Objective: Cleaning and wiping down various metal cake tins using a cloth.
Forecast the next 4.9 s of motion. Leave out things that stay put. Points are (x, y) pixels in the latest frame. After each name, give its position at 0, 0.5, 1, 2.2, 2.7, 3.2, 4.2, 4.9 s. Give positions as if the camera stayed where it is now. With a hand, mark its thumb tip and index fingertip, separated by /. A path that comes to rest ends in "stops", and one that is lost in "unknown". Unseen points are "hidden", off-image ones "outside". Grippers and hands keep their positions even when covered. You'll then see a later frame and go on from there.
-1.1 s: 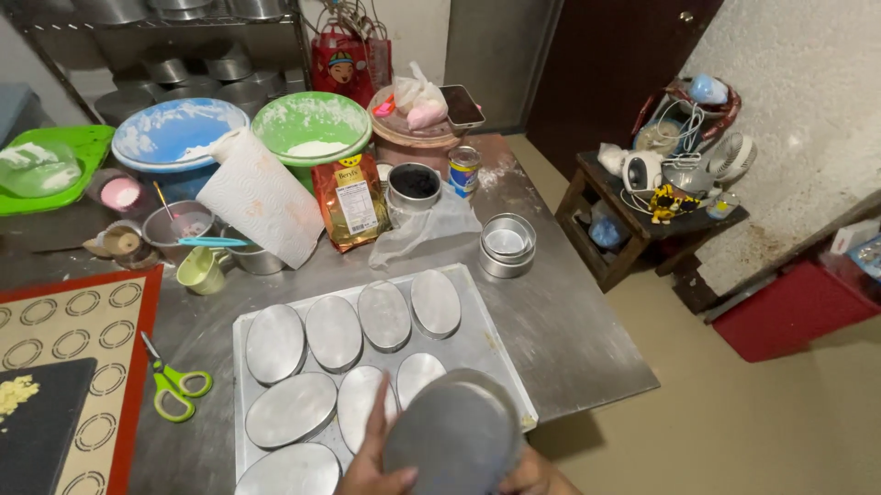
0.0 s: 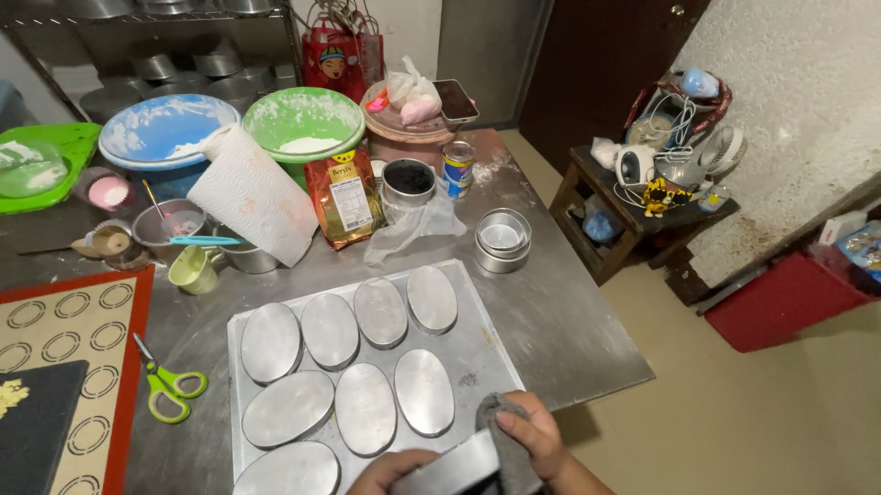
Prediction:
oval metal cake tin: (452, 470) (425, 410) (445, 425) (371, 419) (445, 434) (362, 423) (391, 384) (352, 385)
grey cloth: (509, 443) (466, 392) (478, 413) (382, 463) (380, 456) (378, 450) (441, 436) (413, 442)
right hand: (513, 413)/(499, 403) (501, 411)/(481, 382) (492, 412)/(476, 360) outside/(412, 493) unknown

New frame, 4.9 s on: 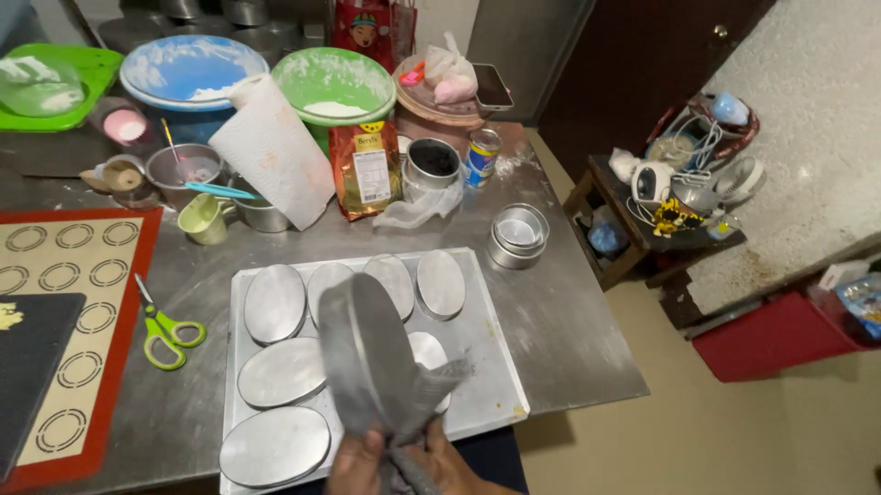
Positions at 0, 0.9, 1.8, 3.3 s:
oval metal cake tin: (365, 355) (454, 394) (455, 420) (410, 384)
grey cloth: (420, 419) (472, 444) (454, 422) (442, 422)
left hand: (367, 430)/(386, 400) (446, 430)/(468, 413) outside/(468, 447) (443, 450)/(458, 421)
right hand: (403, 477)/(394, 447) (493, 454)/(491, 373) (490, 436)/(473, 417) (456, 448)/(462, 411)

